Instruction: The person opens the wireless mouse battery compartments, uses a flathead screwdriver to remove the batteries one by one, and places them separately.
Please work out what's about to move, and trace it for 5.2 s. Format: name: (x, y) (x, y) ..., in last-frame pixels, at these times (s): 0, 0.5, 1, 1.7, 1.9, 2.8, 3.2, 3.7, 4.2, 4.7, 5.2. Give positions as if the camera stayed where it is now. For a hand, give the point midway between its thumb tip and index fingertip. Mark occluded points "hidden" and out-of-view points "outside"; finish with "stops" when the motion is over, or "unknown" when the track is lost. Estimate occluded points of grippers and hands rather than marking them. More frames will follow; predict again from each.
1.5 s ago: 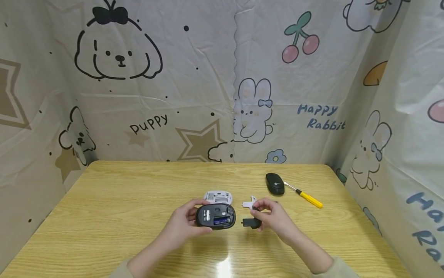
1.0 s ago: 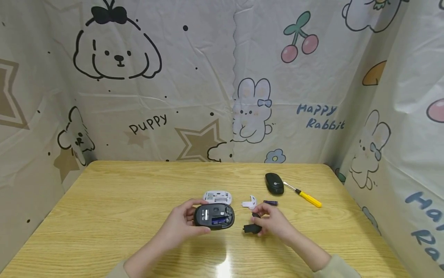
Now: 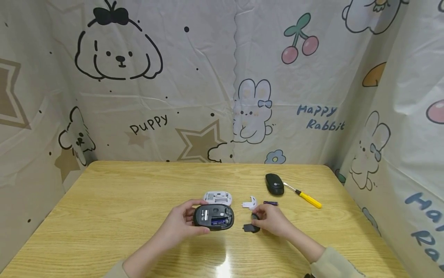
yellow-handled flathead screwdriver: (304, 196) (304, 196) (304, 196) (304, 196) (304, 196) (304, 196) (303, 195) (303, 195) (302, 195) (304, 193) (304, 186)
left hand: (208, 215) (208, 212) (208, 211) (206, 210) (206, 210) (205, 210) stops
right hand: (251, 216) (252, 216) (259, 207) (277, 191) (281, 188) (297, 191) (300, 193) (301, 194) (301, 195) (303, 194) (302, 187)

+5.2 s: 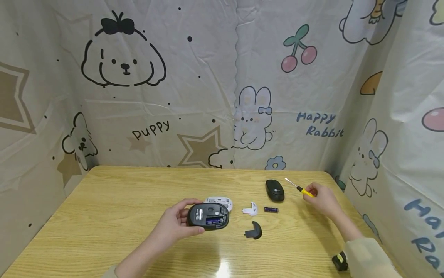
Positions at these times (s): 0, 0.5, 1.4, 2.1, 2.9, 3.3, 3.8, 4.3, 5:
yellow-handled flathead screwdriver: (305, 192) (302, 183) (292, 177) (280, 187) (263, 208) (259, 213) (256, 214) (252, 217) (257, 212)
left hand: (203, 213) (204, 213) (206, 211) (208, 208) stops
right hand: (303, 193) (301, 184) (290, 177) (279, 189) (263, 208) (258, 213) (255, 214) (252, 217) (257, 212)

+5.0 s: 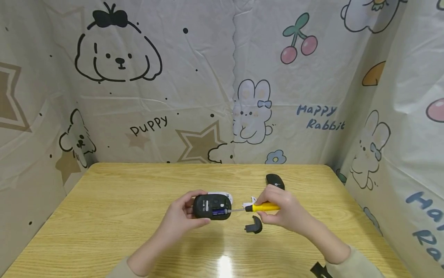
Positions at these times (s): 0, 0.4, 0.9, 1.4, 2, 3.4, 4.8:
purple AA battery: (219, 212) (220, 212) (219, 206) (218, 203) (219, 205) (219, 211) (219, 211)
yellow-handled flathead screwdriver: (256, 208) (256, 205) (255, 206) (253, 206) (267, 194) (297, 186) (304, 198)
right hand: (256, 207) (258, 206) (256, 206) (253, 204) (267, 194) (295, 184) (303, 196)

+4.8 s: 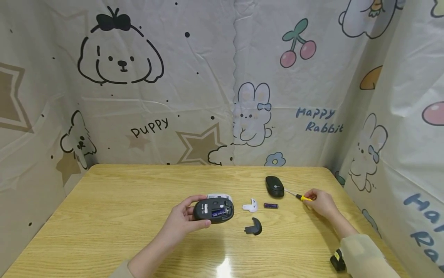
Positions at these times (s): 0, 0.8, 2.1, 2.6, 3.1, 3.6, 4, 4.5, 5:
purple AA battery: (219, 212) (220, 213) (224, 211) (226, 211) (227, 211) stops
left hand: (209, 207) (209, 207) (212, 205) (214, 205) stops
right hand: (302, 198) (301, 192) (279, 182) (259, 190) (240, 202) (234, 209) stops

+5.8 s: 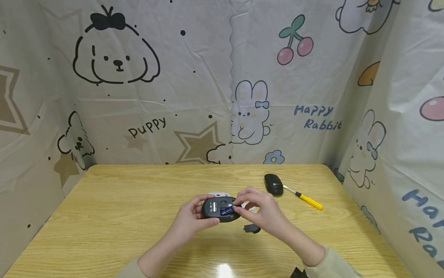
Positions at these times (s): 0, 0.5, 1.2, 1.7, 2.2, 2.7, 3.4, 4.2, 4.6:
black wireless mouse with open battery compartment: (221, 209) (222, 208) (220, 207) (217, 211) (216, 216) (217, 222) stops
purple AA battery: (228, 211) (229, 210) (240, 205) (256, 203) (266, 209) (270, 217) (273, 220) stops
left hand: (217, 205) (217, 204) (215, 205) (212, 210) (212, 214) (214, 220) (214, 220) (212, 224) (209, 218)
right hand: (233, 206) (234, 208) (247, 202) (261, 202) (271, 206) (273, 213) (276, 216) (278, 219) (279, 215)

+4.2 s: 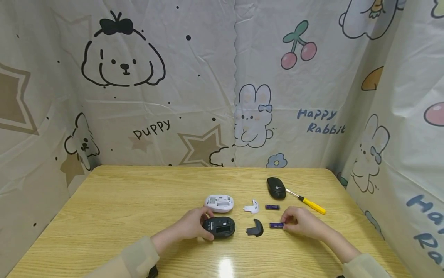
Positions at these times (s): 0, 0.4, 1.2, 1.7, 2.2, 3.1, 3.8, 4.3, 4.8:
black wireless mouse: (276, 188) (276, 188) (276, 188) (276, 188) (276, 188) (276, 188) (277, 188) (276, 186) (276, 178)
left hand: (215, 226) (212, 220) (231, 183) (252, 165) (265, 160) (271, 180) (273, 189) (273, 186) (272, 179)
right hand: (281, 222) (282, 218) (283, 191) (281, 176) (282, 172) (279, 180) (278, 184) (276, 182) (276, 174)

